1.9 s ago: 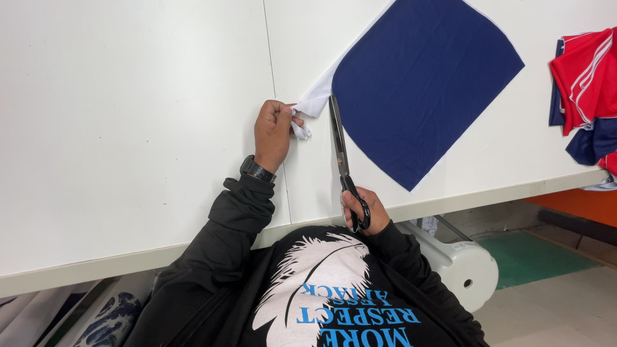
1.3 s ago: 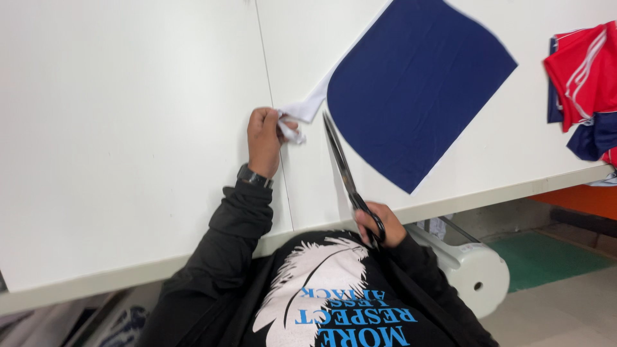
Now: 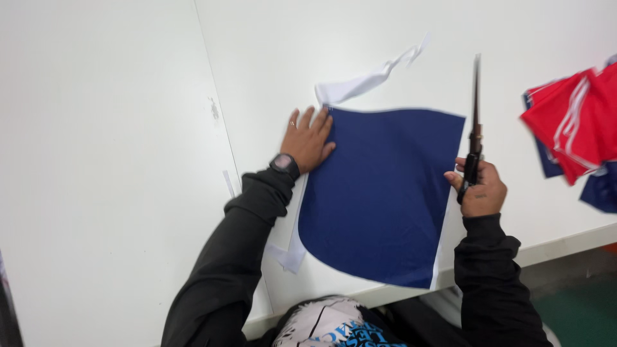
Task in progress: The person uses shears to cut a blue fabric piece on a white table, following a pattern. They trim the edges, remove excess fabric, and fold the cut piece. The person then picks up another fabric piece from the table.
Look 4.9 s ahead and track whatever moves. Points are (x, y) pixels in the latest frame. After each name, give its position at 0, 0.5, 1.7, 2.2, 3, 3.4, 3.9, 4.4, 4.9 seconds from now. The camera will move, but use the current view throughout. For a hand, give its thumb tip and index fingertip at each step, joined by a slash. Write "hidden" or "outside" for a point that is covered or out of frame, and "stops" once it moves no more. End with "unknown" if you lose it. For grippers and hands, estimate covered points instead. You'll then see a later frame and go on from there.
black-handled metal shears: (474, 145) (452, 169) (374, 256) (368, 248) (358, 240) (359, 238) (359, 240) (357, 244) (347, 252)
navy blue fabric piece: (381, 193) hidden (331, 166) stops
white fabric trim strip: (287, 255) (287, 255) (294, 216) (299, 220) (300, 219) (301, 219) (300, 218) (300, 220) (296, 214)
right hand: (446, 172)/(466, 161) (424, 196)/(448, 188) (390, 289)/(396, 283) (383, 280)/(391, 274) (373, 271)/(384, 268) (375, 269)/(385, 266) (374, 270)/(384, 267) (368, 272)/(379, 272) (359, 276)/(368, 282)

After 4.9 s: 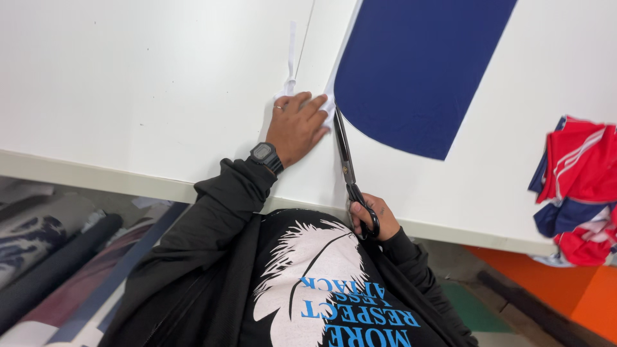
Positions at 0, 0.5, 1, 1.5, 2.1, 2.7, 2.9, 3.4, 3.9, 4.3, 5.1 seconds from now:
black-handled metal shears: (349, 175) (348, 167) (347, 166) (346, 164) (342, 163) (338, 162) (334, 163) (326, 158) (323, 160) (434, 133) (441, 134)
navy blue fabric piece: (418, 63) (418, 63) (418, 63) (418, 63) (418, 63) (418, 63) (418, 63) (418, 63) (418, 63) (421, 58) (462, 53)
white fabric trim strip: (327, 108) (324, 97) (328, 96) (329, 95) (328, 95) (326, 90) (325, 90) (323, 91) (323, 89) (319, 84) (321, 97)
left hand: (324, 128)/(325, 109) (315, 99)/(314, 92) (329, 112)/(327, 93) (325, 107)/(328, 94) (324, 106)/(327, 92) (322, 101)/(323, 90) (320, 100)/(320, 90) (318, 101)/(319, 90) (317, 98)/(320, 88) (308, 99)/(317, 83) (314, 113)/(322, 89)
right hand: (354, 201)/(353, 212) (348, 192)/(348, 206) (348, 190)/(349, 204) (344, 189)/(347, 201) (339, 187)/(341, 202) (332, 186)/(334, 203) (330, 187)/(330, 204) (318, 178)/(320, 197) (317, 188)/(315, 201) (403, 164)/(424, 168) (411, 169)/(428, 173)

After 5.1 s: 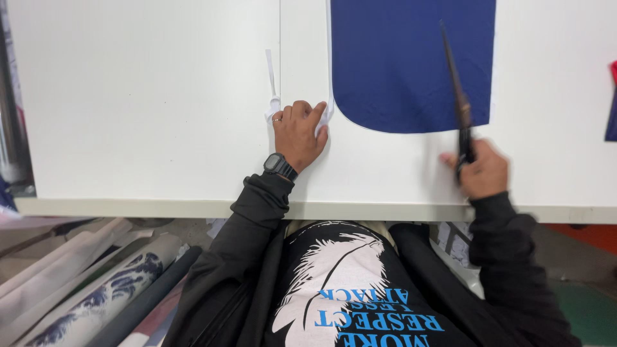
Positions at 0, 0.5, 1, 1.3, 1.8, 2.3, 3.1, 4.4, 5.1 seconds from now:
black-handled metal shears: (464, 116) (369, 193) (363, 175) (360, 169) (358, 170) (358, 170) (358, 164) (358, 153) (356, 152)
white fabric trim strip: (325, 116) (288, 116) (287, 115) (286, 115) (288, 114) (336, 106) (339, 102) (337, 99) (329, 96)
left hand: (323, 131)/(324, 108) (344, 133)/(345, 109) (340, 130)/(342, 109) (340, 128)/(342, 108) (340, 125)/(344, 107) (327, 117)/(334, 103) (326, 118)/(333, 104) (322, 122)/(331, 102) (313, 119)/(321, 99)
right hand: (440, 159)/(461, 160) (370, 226)/(372, 231) (361, 204)/(363, 213) (358, 198)/(360, 209) (352, 199)/(356, 210) (353, 196)/(354, 210) (353, 191)/(353, 206) (355, 176)/(352, 192) (353, 177)/(349, 194)

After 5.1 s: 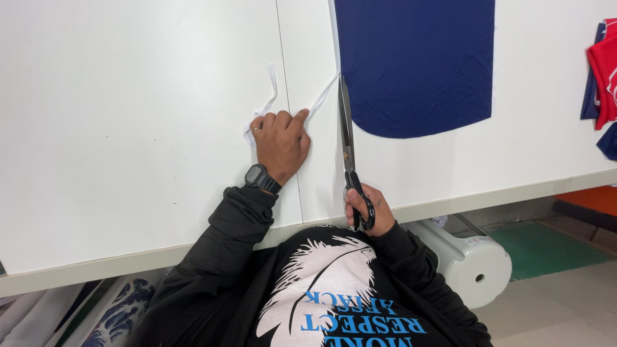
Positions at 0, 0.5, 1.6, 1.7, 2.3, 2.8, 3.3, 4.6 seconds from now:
black-handled metal shears: (349, 159) (348, 149) (349, 146) (349, 144) (347, 140) (348, 136) (348, 133) (349, 123)
right hand: (349, 186)/(347, 201) (346, 174)/(345, 191) (348, 173)/(347, 191) (348, 171)/(347, 189) (343, 169)/(345, 185) (348, 162)/(346, 179) (346, 161)/(348, 179) (351, 150)/(350, 169)

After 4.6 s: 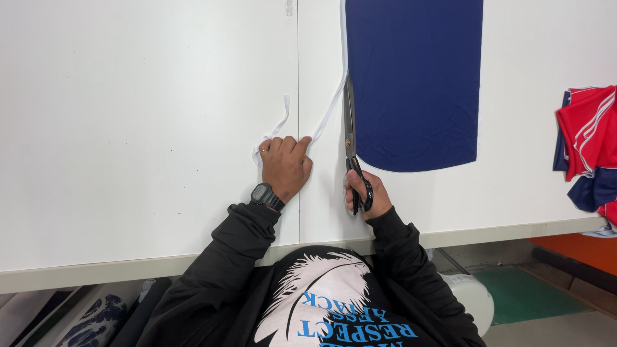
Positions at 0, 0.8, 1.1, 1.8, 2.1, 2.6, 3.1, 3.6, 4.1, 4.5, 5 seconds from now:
black-handled metal shears: (351, 146) (352, 142) (352, 137) (347, 143) (350, 139) (348, 135) (348, 131) (344, 126) (342, 126) (342, 120) (342, 120)
white fabric trim strip: (317, 133) (317, 133) (317, 132) (230, 109) (234, 108) (231, 105) stops
left hand: (302, 157)/(308, 138) (301, 157)/(306, 139) (301, 158)/(306, 139) (297, 81)/(292, 60) (327, 62)/(327, 54) (322, 52)/(320, 57) (321, 64)/(323, 58) (323, 65)/(324, 62) (321, 66)/(322, 64) stops
right hand: (352, 170)/(349, 188) (353, 165)/(350, 183) (352, 160)/(349, 177) (349, 168)/(346, 187) (350, 164)/(347, 182) (350, 159)/(346, 177) (347, 155)/(345, 173) (342, 149)/(341, 169) (341, 150)/(340, 169) (343, 144)/(341, 164) (343, 145)/(342, 164)

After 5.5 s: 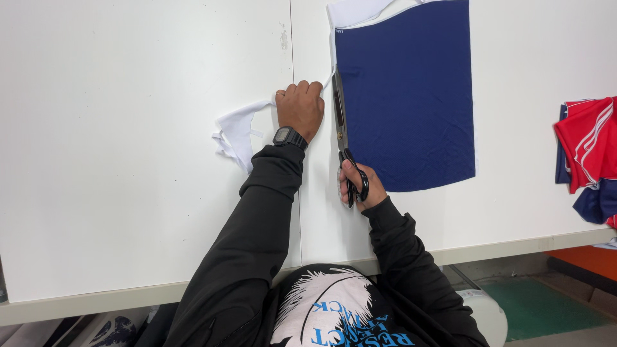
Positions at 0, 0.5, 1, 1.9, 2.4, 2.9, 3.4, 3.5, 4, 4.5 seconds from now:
black-handled metal shears: (342, 138) (342, 137) (341, 130) (340, 128) (340, 123) (337, 118) (338, 120) (337, 118) (337, 112) (335, 111)
right hand: (347, 159)/(343, 178) (345, 160)/(343, 178) (348, 150)/(343, 170) (343, 150)/(342, 168) (345, 142)/(342, 162) (341, 137)/(339, 158) (342, 138)/(340, 159) (341, 136)/(339, 157) (339, 131)/(337, 151) (338, 132)/(337, 153)

